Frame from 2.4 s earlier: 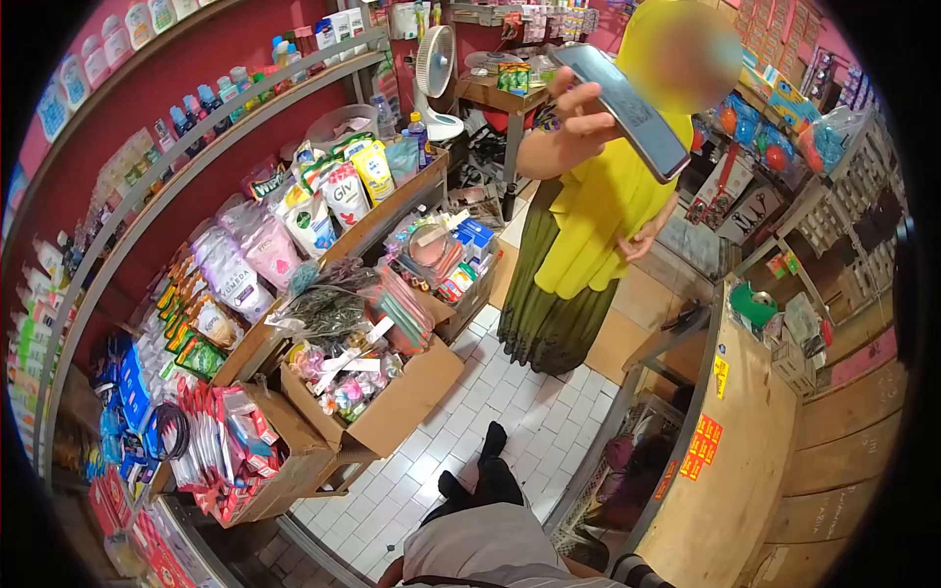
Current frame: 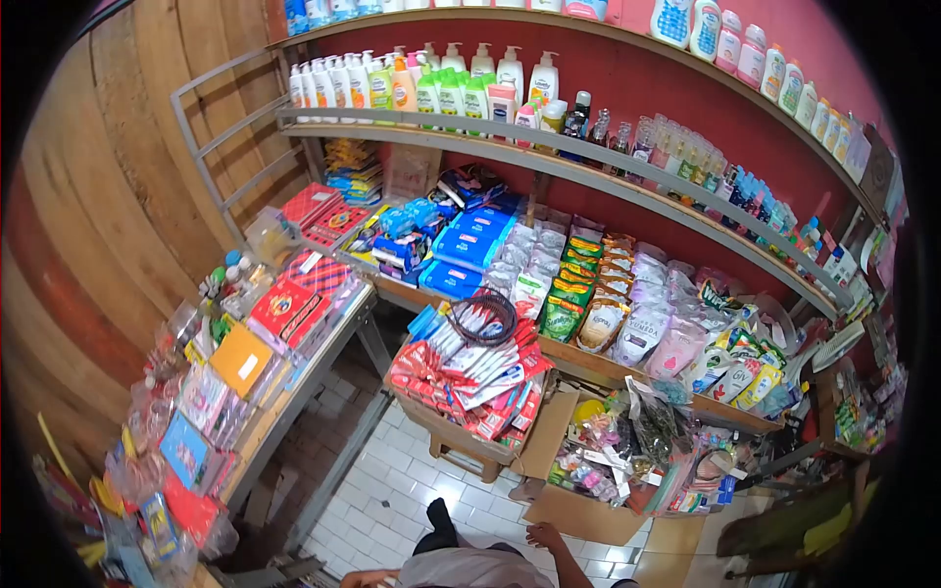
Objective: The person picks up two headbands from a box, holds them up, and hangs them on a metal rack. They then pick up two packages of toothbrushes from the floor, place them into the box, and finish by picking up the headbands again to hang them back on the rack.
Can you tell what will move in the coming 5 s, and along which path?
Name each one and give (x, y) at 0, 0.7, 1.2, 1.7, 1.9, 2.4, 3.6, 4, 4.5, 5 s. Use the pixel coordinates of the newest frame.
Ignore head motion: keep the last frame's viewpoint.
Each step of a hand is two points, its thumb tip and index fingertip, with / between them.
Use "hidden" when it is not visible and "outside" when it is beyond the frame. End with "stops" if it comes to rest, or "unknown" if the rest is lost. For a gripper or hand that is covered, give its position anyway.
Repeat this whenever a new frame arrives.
black toothed headband: hidden hidden (479, 313) (479, 300) (474, 311) (479, 345) (446, 338) (445, 337) (440, 334) (418, 344)
black toothed headband: hidden hidden hidden hidden hidden hidden (484, 318) (487, 313) (506, 301) (479, 309)
left hand: (392, 573)/(399, 571) (391, 474)/(389, 477) (421, 349)/(427, 354) (406, 322)/(410, 324) (405, 306)/(408, 303) (446, 336)/(455, 330) (411, 336)/(413, 328) (409, 334)/(413, 327) (403, 331)/(406, 324) (381, 344)/(383, 336)
right hand: (525, 527)/(526, 533) (514, 347)/(513, 352) (504, 316)/(513, 334) (510, 299)/(515, 315) (508, 301)/(515, 315) (487, 326)/(502, 329) (514, 317)/(518, 321) (518, 309)/(520, 312) (544, 297)/(545, 299) (514, 314)/(511, 310)

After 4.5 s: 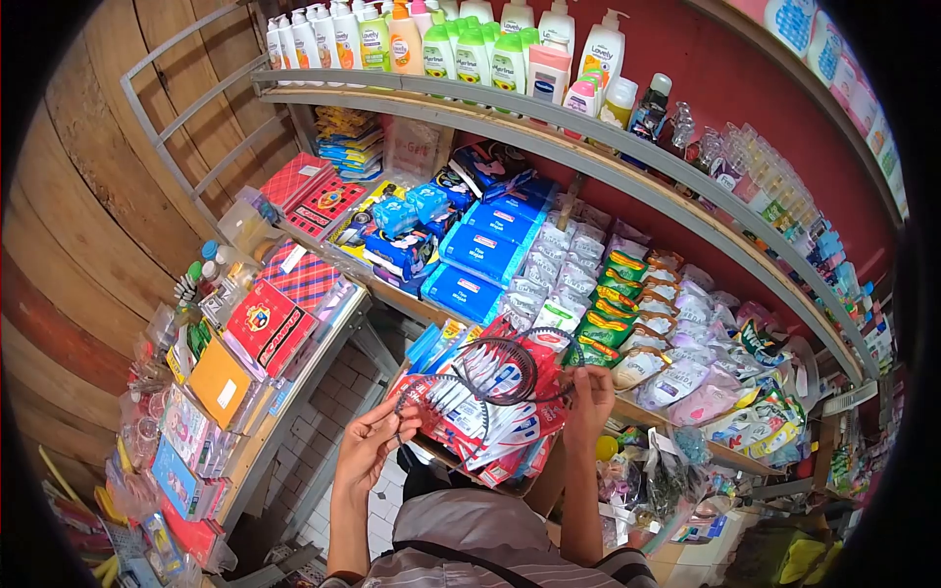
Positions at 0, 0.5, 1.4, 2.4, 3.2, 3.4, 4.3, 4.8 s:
black toothed headband: (443, 416) (414, 425) (321, 551) outside hidden hidden hidden hidden
black toothed headband: (532, 367) (495, 377) (383, 517) outside hidden hidden hidden hidden
left hand: (395, 416)/(400, 397) (367, 429)/(371, 409) (292, 570)/(288, 552) outside unknown
right hand: (582, 371)/(582, 371) (541, 391)/(537, 383) (390, 484)/(385, 479) outside unknown

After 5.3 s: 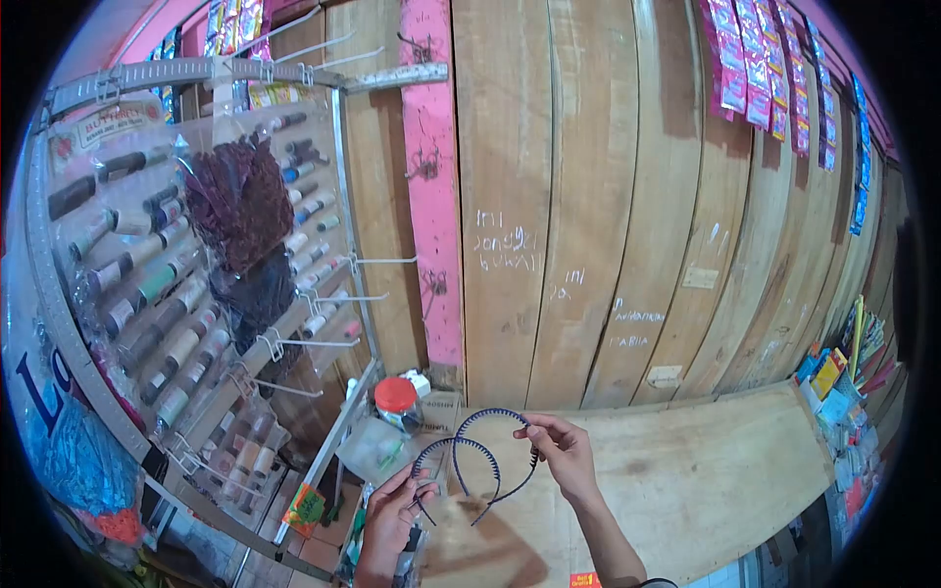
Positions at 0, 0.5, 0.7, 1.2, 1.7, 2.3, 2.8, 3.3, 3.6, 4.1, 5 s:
black toothed headband: (456, 478) (459, 349) (455, 285) (450, 181) (477, 152) (440, 140) (432, 125) (426, 137) (436, 143) (439, 147) (434, 158)
black toothed headband: (494, 453) (464, 278) (449, 191) (417, 105) (430, 86) (426, 62) (418, 48) (424, 61) (423, 67) (418, 70) (413, 72)
left hand: (408, 483)/(412, 465) (406, 368)/(406, 344) (407, 303)/(402, 274) (401, 171)/(405, 161) (421, 131)/(427, 137) (418, 103)/(416, 103) (423, 91)/(395, 74) (420, 100)/(397, 82) (420, 105)/(403, 88) (423, 114)/(407, 92) (423, 122)/(407, 109)
right hand: (532, 427)/(523, 419) (511, 244)/(500, 231) (492, 155)/(481, 149) (448, 67)/(443, 64) (458, 45)/(463, 51) (460, 72)/(475, 53) (451, 56)/(462, 44) (451, 71)/(459, 66) (440, 78)/(453, 67) (426, 86)/(445, 69) (448, 89)/(444, 89)

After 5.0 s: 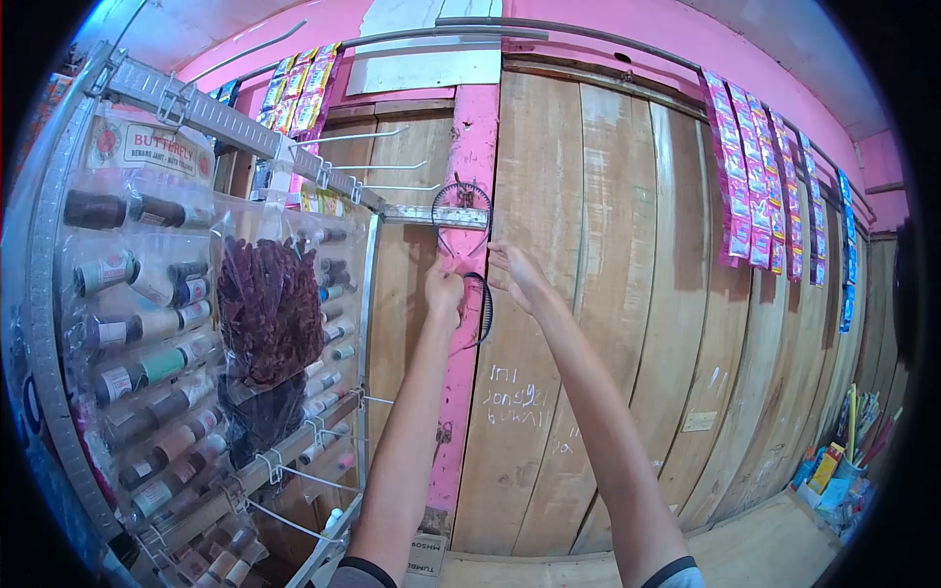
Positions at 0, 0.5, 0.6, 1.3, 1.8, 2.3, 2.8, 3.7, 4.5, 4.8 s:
black toothed headband: (465, 309) (490, 285) (492, 269) (482, 202) (479, 194) (471, 214) stops
left hand: (461, 270)/(444, 253) (469, 255)/(466, 249) (465, 251)/(462, 242) (462, 229)/(444, 212) (469, 235)/(446, 212) (475, 246)/(444, 222) (457, 237)/(435, 224) (468, 247)/(441, 234) (561, 577)/(561, 575) outside
right hand: (494, 242)/(486, 239) (509, 307)/(509, 284) (512, 286)/(517, 263) (513, 229)/(522, 196) (512, 222)/(522, 192) (492, 238)/(502, 213) (481, 238)/(483, 220) (506, 258)/(508, 245) outside outside

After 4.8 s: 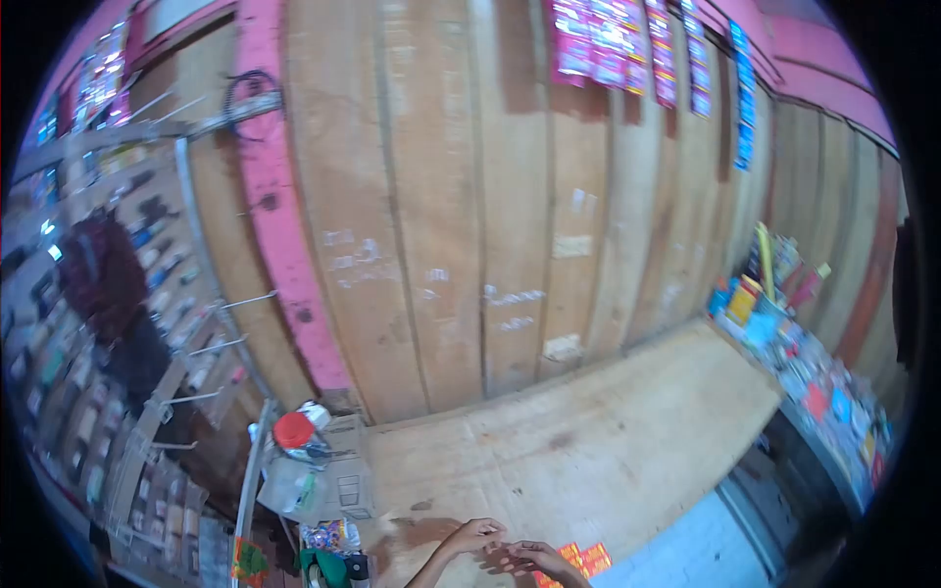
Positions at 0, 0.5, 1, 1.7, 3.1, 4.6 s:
left hand: (504, 536)/(504, 532) outside outside outside (814, 548)/(809, 550) unknown
right hand: (515, 550)/(505, 551) outside outside outside unknown

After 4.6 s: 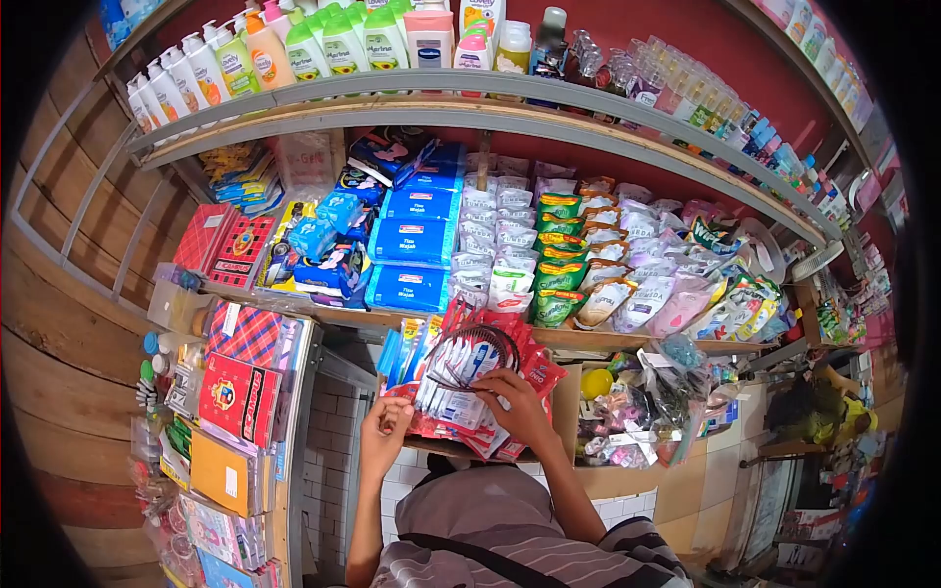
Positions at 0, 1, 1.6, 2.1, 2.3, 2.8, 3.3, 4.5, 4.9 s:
thin dark brown headband: (475, 360) (464, 367) (464, 371) (460, 377) (459, 377) (457, 378) (456, 382) (443, 399) (442, 398)
left hand: (412, 412)/(408, 406) (458, 407)/(469, 395) (460, 408)/(467, 397) (444, 426)/(452, 416) (445, 433)/(452, 421) (463, 436)/(461, 422) (402, 392)/(401, 375) stops
right hand: (482, 397)/(479, 386) (513, 361)/(522, 347) (524, 362)/(528, 354) (526, 356)/(533, 350) (526, 360)/(529, 355) (498, 378)/(488, 369) (495, 388)/(483, 380) (534, 356)/(536, 352) (542, 348)/(544, 342)

